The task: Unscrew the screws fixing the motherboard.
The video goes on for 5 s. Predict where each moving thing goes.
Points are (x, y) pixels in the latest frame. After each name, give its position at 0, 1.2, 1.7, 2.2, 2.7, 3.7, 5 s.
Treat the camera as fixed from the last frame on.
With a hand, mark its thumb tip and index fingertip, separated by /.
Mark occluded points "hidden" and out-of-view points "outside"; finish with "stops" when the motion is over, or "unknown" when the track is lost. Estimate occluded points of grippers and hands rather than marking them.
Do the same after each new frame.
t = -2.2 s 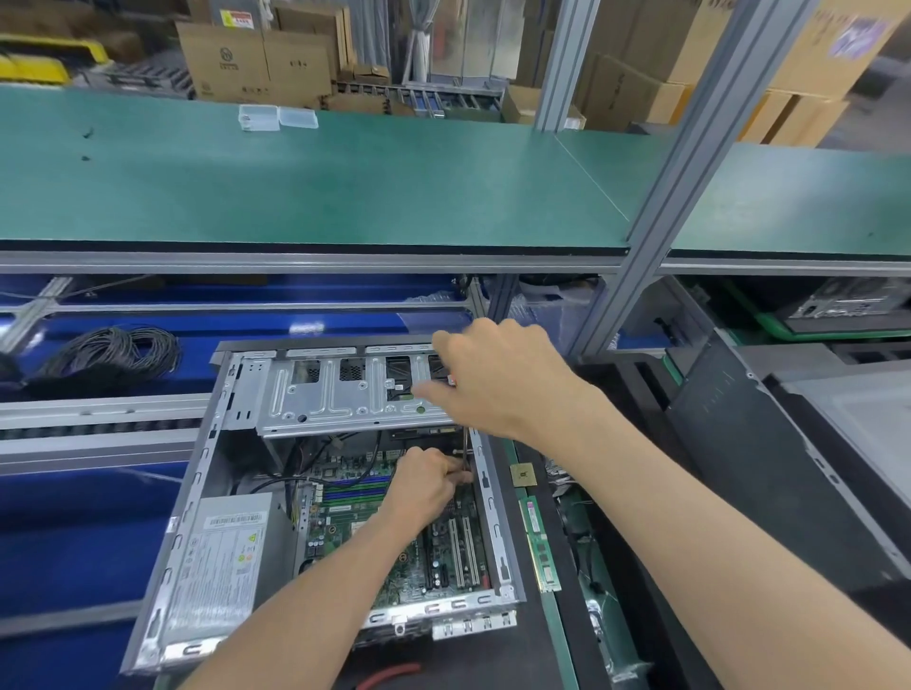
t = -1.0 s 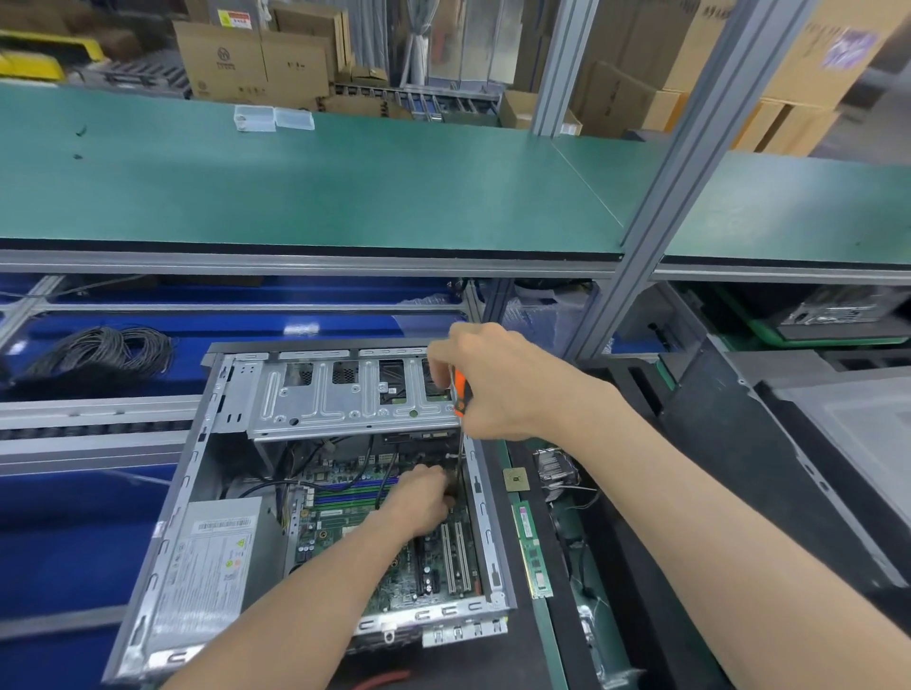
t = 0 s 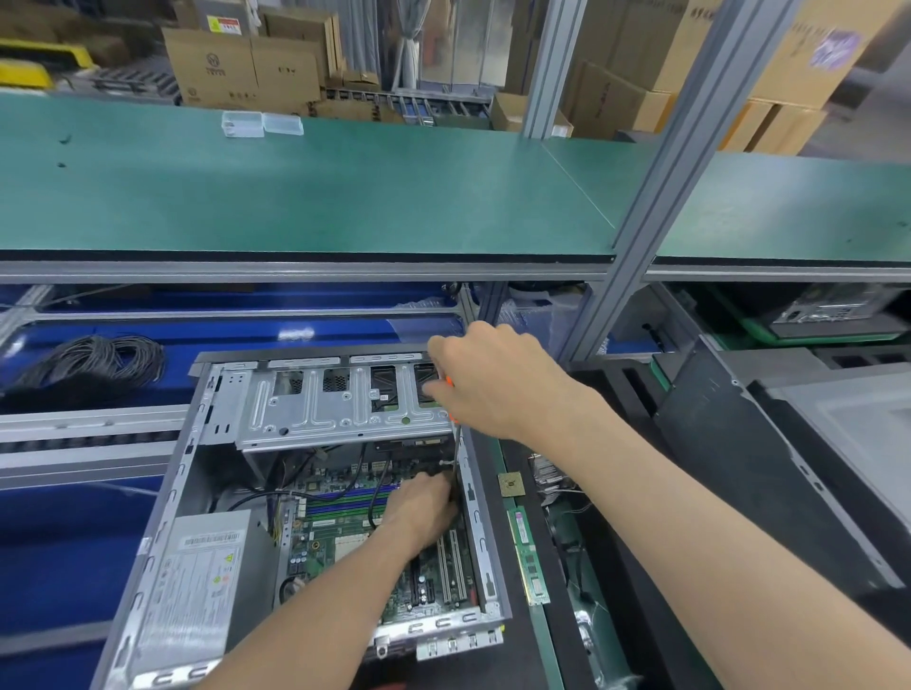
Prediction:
right hand: (428, 374)/(450, 362) (430, 376)/(448, 362) (441, 377)/(445, 374) (459, 407)/(430, 392) (435, 402)/(433, 372) (445, 381)/(438, 369) (423, 390)/(438, 367)

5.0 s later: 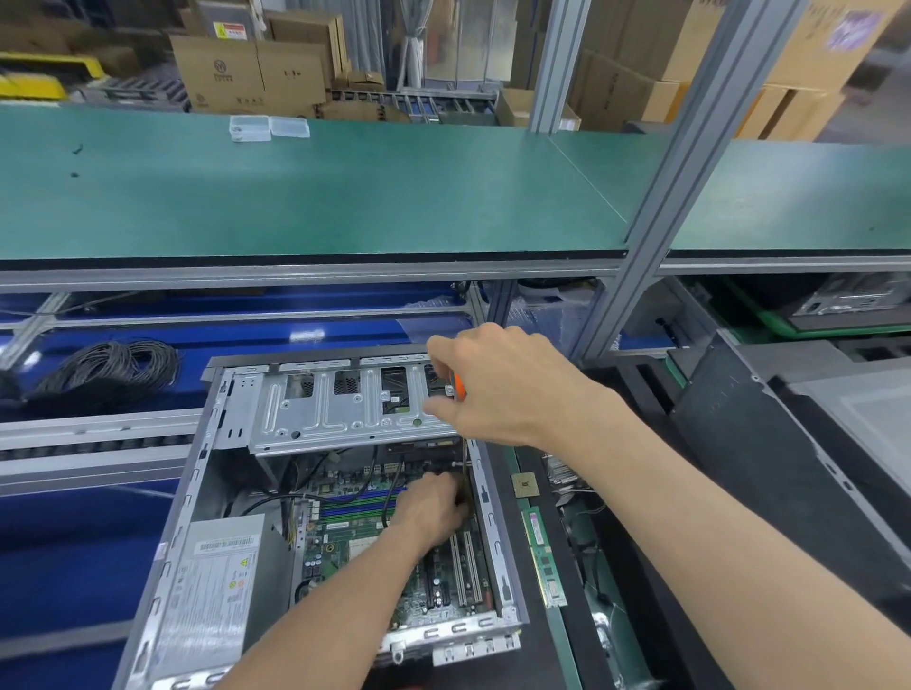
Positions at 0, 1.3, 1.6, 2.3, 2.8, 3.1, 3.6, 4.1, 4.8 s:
orange and black screwdriver: (460, 398) (478, 353) (460, 359) (434, 362) (433, 380) (427, 368) (561, 275) (693, 349) (713, 434)
left hand: (463, 501)/(453, 491) (465, 509)/(440, 507) (423, 485)/(415, 502) (385, 481)/(397, 424) (436, 475)/(441, 477) (434, 461)/(439, 464) (447, 429)/(436, 454) (611, 470)/(601, 491) (648, 560)/(673, 621)
right hand: (435, 392)/(450, 369) (471, 340)/(465, 308) (457, 342)/(450, 314) (424, 337)/(418, 312) (419, 337)/(419, 307) (404, 402)/(417, 390) (512, 351)/(510, 390) (658, 412)/(661, 449) (700, 483)/(706, 518)

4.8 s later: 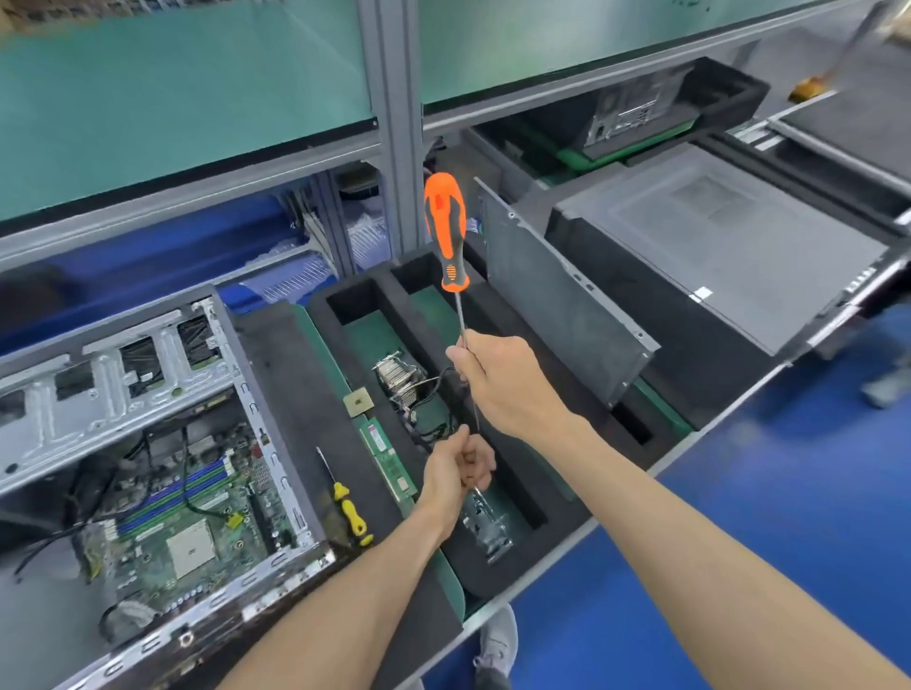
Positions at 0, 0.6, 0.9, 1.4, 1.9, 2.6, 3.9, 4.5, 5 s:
orange and black screwdriver: (455, 286) (407, 240) (288, 165) (13, 278) outside outside outside outside outside
left hand: (464, 425)/(490, 467) (453, 393)/(472, 378) (348, 360)/(363, 349) (145, 443)/(155, 437) (100, 509)/(98, 510) (53, 570)/(34, 565) outside outside outside
right hand: (457, 339)/(474, 369) (418, 306)/(435, 336) (295, 270)/(325, 304) outside/(23, 377) outside outside outside outside outside

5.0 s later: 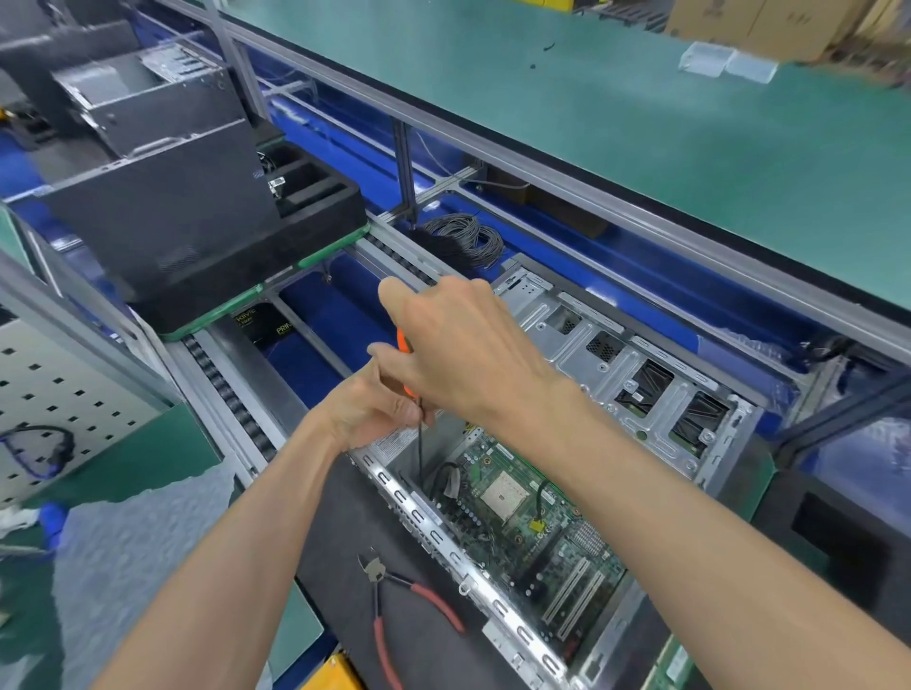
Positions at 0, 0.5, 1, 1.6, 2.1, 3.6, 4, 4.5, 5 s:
orange and black screwdriver: (411, 384) (407, 387) (414, 397) (414, 404) (422, 397) (415, 415) stops
left hand: (424, 429)/(438, 400) (423, 424)/(447, 394) (435, 431)/(443, 413) (421, 447)/(443, 413) (423, 435)/(432, 423) (425, 447)/(422, 430) (425, 444)/(422, 427) (425, 449)/(423, 429) (425, 450)/(419, 434)
right hand: (361, 337)/(404, 316) (411, 371)/(391, 365) (401, 370)/(364, 367) (360, 349)/(403, 332) (372, 335)/(412, 327) (369, 355)/(385, 350) (354, 340)/(387, 330) (362, 346)/(394, 335) (366, 345)/(391, 335)

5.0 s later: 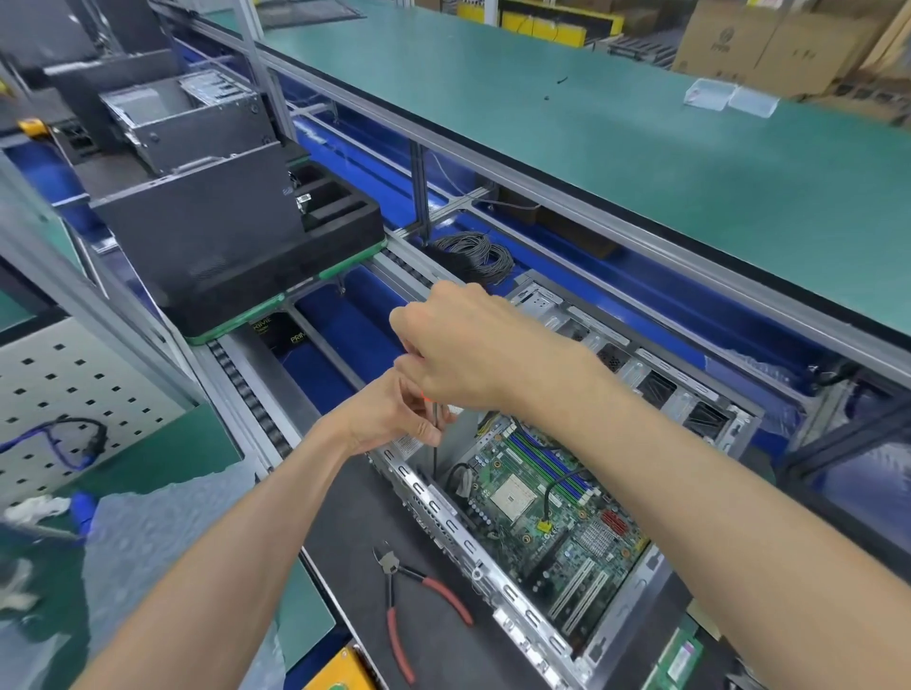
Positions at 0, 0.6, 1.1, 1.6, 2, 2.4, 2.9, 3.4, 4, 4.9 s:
orange and black screwdriver: (434, 407) (431, 397) (433, 395) (437, 391) (437, 393) (434, 395) (437, 394) (438, 394) (439, 391) (494, 342)
left hand: (442, 446)/(436, 432) (443, 449)/(441, 428) (442, 452)/(439, 432) (443, 449)/(444, 433) (443, 453)/(438, 439) (441, 456)/(439, 438) (442, 455)/(440, 438) (446, 457)/(442, 440) (442, 454)/(437, 420) (462, 448)/(465, 426)
right hand: (397, 344)/(420, 336) (428, 373)/(408, 372) (421, 377)/(398, 360) (416, 372)/(417, 354) (438, 375)/(411, 364) (426, 374)/(407, 370) (438, 378)/(413, 375) (433, 372)/(409, 366) (444, 382)/(429, 347) (477, 320)/(483, 331)

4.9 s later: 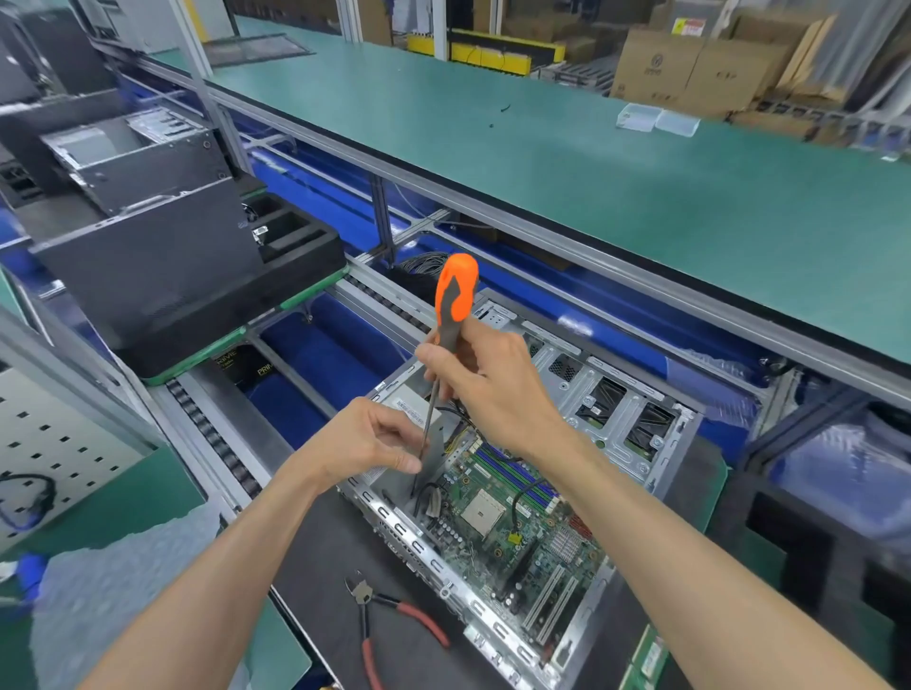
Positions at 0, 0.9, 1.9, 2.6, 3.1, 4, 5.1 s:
orange and black screwdriver: (441, 363) (529, 337) (533, 386) (523, 433) (511, 448) (497, 490) (511, 527)
left hand: (424, 468)/(426, 445) (469, 491)/(471, 485) (531, 525)/(523, 521) (513, 582)/(516, 569) (491, 591)/(496, 581) (493, 612)/(503, 602) (491, 587)/(500, 588)
right hand: (423, 343)/(430, 353) (512, 307)/(519, 328) (516, 351)/(552, 345) (511, 381)/(527, 348) (497, 399)/(514, 365) (477, 443)/(509, 437) (508, 499)/(508, 501)

